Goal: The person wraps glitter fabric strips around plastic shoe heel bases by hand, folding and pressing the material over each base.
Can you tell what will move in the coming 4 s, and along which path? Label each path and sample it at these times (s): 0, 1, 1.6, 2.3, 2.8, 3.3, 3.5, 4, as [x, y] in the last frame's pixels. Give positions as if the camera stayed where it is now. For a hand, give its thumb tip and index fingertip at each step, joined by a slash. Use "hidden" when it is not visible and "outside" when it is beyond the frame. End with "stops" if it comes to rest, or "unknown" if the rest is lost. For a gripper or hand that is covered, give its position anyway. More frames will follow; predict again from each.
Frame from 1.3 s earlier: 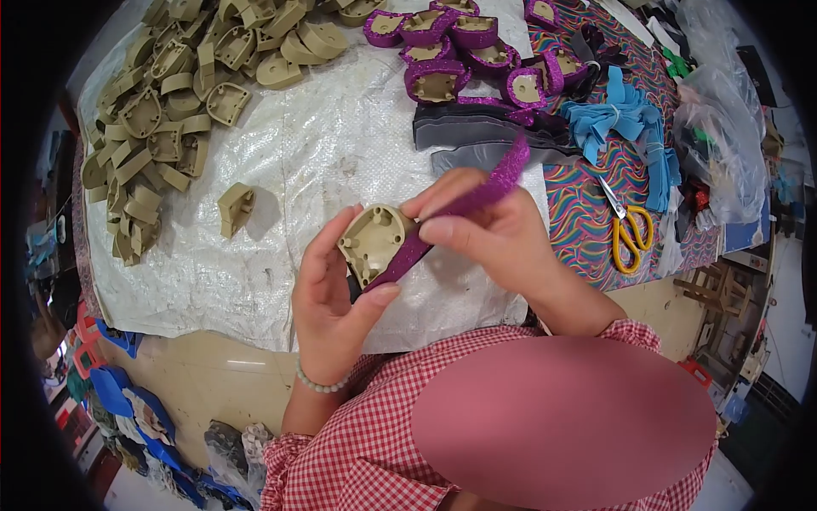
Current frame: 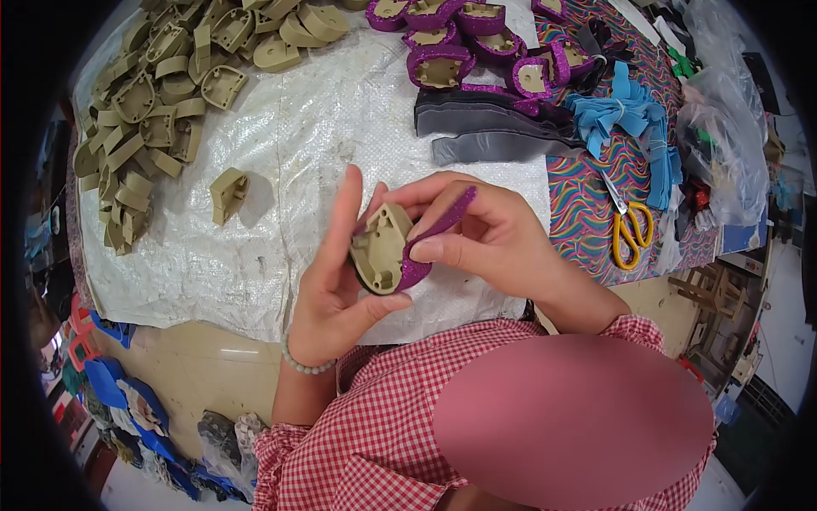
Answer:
beige plastic heel base: [383, 248] [389, 238] [390, 234] [391, 265] [399, 260] [405, 251] [345, 215] [383, 262]
purple glitter fabric strip: [419, 255] [396, 217] [396, 219] [387, 269] [382, 269] [391, 261] [336, 214] [352, 263]
left hand: [418, 299]/[357, 180] [403, 272]/[378, 185] [386, 265]/[377, 188] [396, 299]/[369, 232] [386, 309]/[372, 226] [394, 285]/[375, 203] [358, 249]/[346, 198] [314, 249]/[387, 200]
right hand: [422, 247]/[414, 223] [425, 242]/[420, 234] [418, 247]/[420, 236] [425, 295]/[430, 273] [407, 276]/[363, 213] [394, 238]/[358, 214] [396, 273]/[372, 197] [408, 321]/[374, 205]

